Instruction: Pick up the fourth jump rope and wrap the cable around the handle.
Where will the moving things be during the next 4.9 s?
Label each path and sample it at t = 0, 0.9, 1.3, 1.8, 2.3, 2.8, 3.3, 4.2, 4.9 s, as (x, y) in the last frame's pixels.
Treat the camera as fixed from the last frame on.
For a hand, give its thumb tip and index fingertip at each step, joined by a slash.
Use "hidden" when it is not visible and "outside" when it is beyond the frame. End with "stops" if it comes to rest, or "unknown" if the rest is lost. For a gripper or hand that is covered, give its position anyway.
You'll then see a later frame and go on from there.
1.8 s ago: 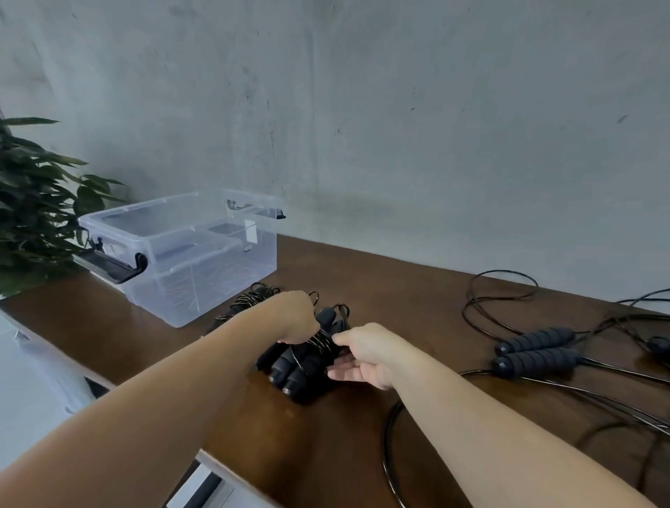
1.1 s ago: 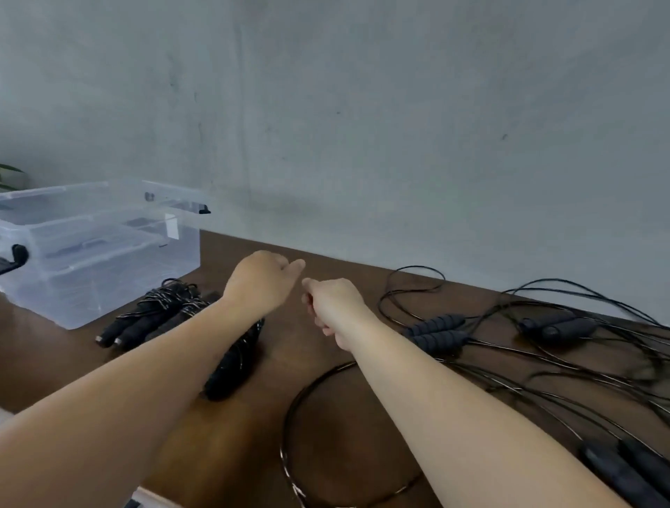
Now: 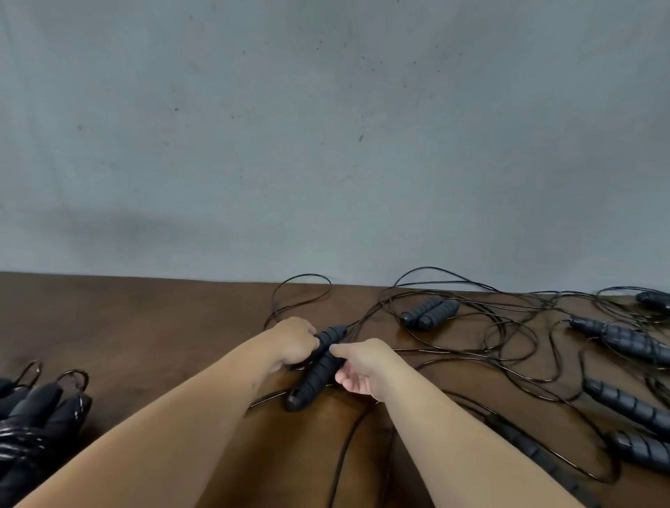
black jump rope with foam handles: (317, 364) (275, 292) (265, 265) (252, 83) (269, 150) (269, 186) (267, 177) (270, 296) (250, 235)
left hand: (314, 339)/(313, 333) (284, 313)/(260, 311) (292, 266)/(266, 283) (260, 115)/(240, 110) (266, 164)/(268, 173) (283, 197)/(274, 206) (282, 192)/(274, 193) (260, 329)/(284, 295) (245, 272)/(250, 227)
right hand: (331, 346)/(336, 359) (293, 273)/(291, 286) (285, 233)/(285, 250) (283, 46)/(281, 68) (355, 149)/(334, 169) (278, 246)/(255, 257) (270, 294)/(276, 314) (276, 263)/(276, 249) (255, 257)/(239, 278)

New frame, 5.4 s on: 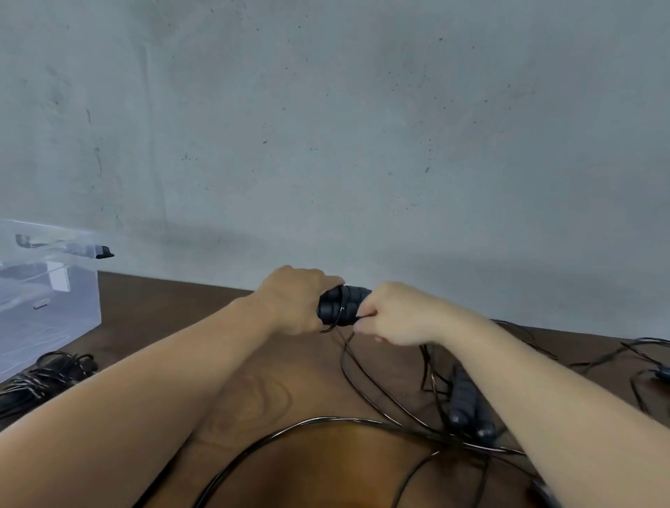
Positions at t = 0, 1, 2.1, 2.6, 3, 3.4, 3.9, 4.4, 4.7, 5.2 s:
black jump rope with foam handles: (343, 306) (375, 256) (382, 293) (360, 232) (353, 259) (378, 293) (380, 217) (362, 246) (375, 293) (394, 263)
left hand: (330, 316)/(334, 298) (380, 282)/(383, 249) (369, 323)/(390, 289) (355, 260)/(360, 240) (333, 270)/(340, 258) (354, 307)/(387, 284) (371, 247)/(380, 233) (347, 265)/(363, 241) (350, 300)/(386, 275) (378, 290)/(402, 261)
right hand: (354, 325)/(370, 340) (380, 277)/(364, 301) (377, 271)/(389, 264) (369, 256)/(355, 275) (371, 296)/(370, 310) (385, 275)/(397, 268) (389, 232)/(403, 236) (376, 281)/(393, 296) (395, 297)/(405, 289) (408, 251)/(410, 248)

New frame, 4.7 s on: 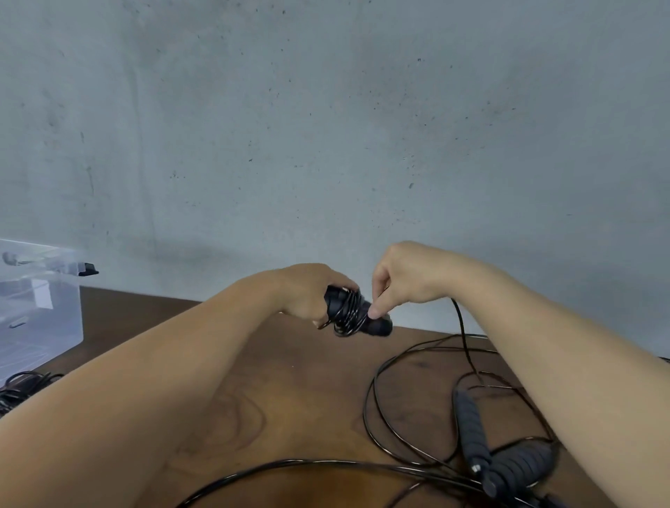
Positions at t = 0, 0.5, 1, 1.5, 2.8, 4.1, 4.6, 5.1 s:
black jump rope with foam handles: (348, 311) (364, 281) (346, 273) (353, 352) (352, 310) (348, 321) (354, 317) (359, 322)
left hand: (322, 318)/(361, 293) (343, 310)/(373, 279) (331, 298)/(342, 254) (329, 368)/(365, 335) (384, 319)/(376, 276) (362, 291)/(367, 311) (368, 286)/(373, 306) (375, 294)/(377, 313)
right hand: (365, 316)/(376, 307) (382, 268)/(380, 266) (368, 305)/(374, 318) (378, 344)/(388, 333) (365, 274)/(357, 293) (405, 273)/(420, 261) (420, 273)/(409, 279) (400, 302)/(401, 315)

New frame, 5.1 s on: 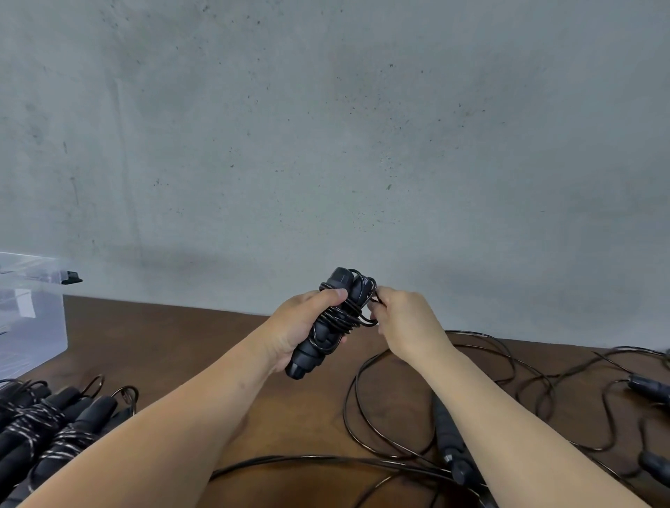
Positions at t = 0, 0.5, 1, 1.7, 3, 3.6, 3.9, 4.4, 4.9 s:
black jump rope with foam handles: (333, 319) (328, 317) (329, 308) (323, 310) (319, 311) (207, 323) (111, 337) outside outside
left hand: (345, 292)/(349, 310) (348, 291)/(347, 303) (354, 290)/(347, 292) (351, 290)/(344, 298) (342, 279)/(342, 301) (198, 308)/(226, 288) (107, 325)/(139, 294) outside outside
right hand: (373, 300)/(375, 312) (366, 298)/(367, 269) (362, 298)/(369, 264) (361, 283)/(356, 273) (371, 275)/(365, 296) (237, 310)/(233, 315) (141, 322)/(141, 328) (6, 381)/(23, 379) (15, 388)/(26, 398)

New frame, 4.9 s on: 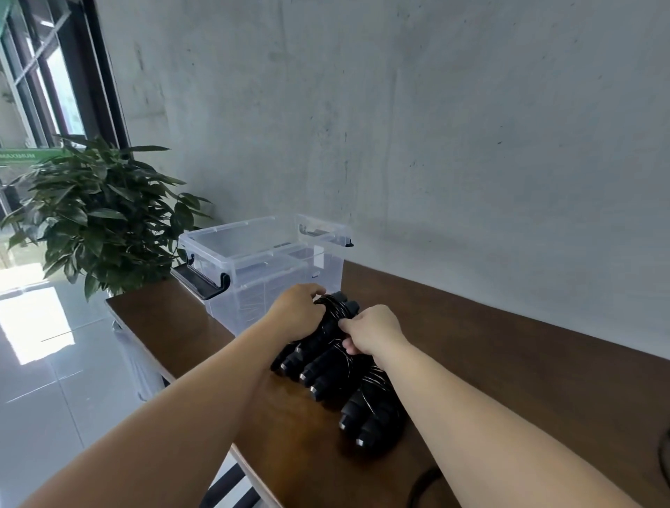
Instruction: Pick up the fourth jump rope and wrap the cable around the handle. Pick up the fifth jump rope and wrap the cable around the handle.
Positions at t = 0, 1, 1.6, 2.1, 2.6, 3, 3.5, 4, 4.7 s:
left hand: (319, 303)/(325, 289) (312, 327)/(316, 321) (330, 298)/(325, 300) (325, 275)/(322, 283) (450, 258)/(443, 270) outside outside outside outside
right hand: (344, 321)/(348, 330) (338, 336)/(341, 345) (354, 330)/(352, 336) (368, 316)/(358, 324) (459, 289)/(455, 299) outside outside outside outside

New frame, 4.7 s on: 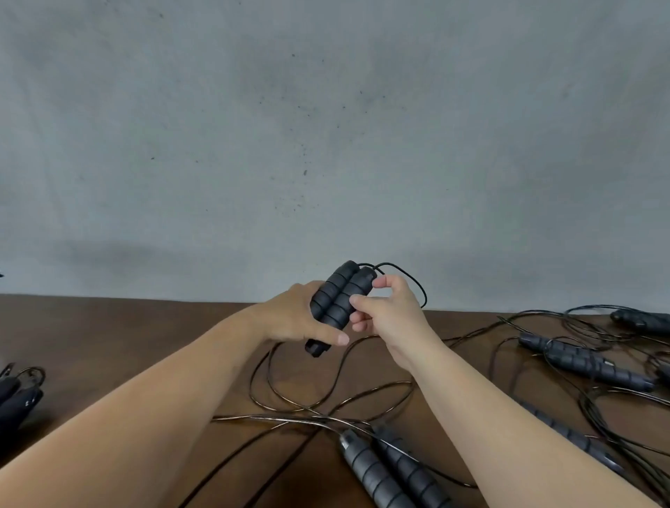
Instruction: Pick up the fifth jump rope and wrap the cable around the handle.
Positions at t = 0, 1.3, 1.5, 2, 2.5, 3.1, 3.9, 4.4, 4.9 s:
black jump rope with foam handles: (339, 304) (284, 253) (278, 247) (258, 273) (275, 316) (262, 269) (280, 325) (267, 284) (251, 262)
left hand: (351, 343)/(343, 307) (296, 269)/(304, 260) (297, 262)/(298, 259) (272, 299)/(274, 279) (275, 345)/(287, 313) (276, 303)/(276, 277) (265, 341)/(282, 316) (272, 314)/(274, 295) (268, 288)/(270, 255)
right hand: (355, 300)/(368, 284) (340, 256)/(320, 259) (295, 274)/(276, 289) (271, 320)/(283, 337) (287, 309)/(295, 297) (280, 281)/(269, 283) (274, 313)/(292, 301) (286, 291)/(285, 301) (272, 289)/(265, 294)

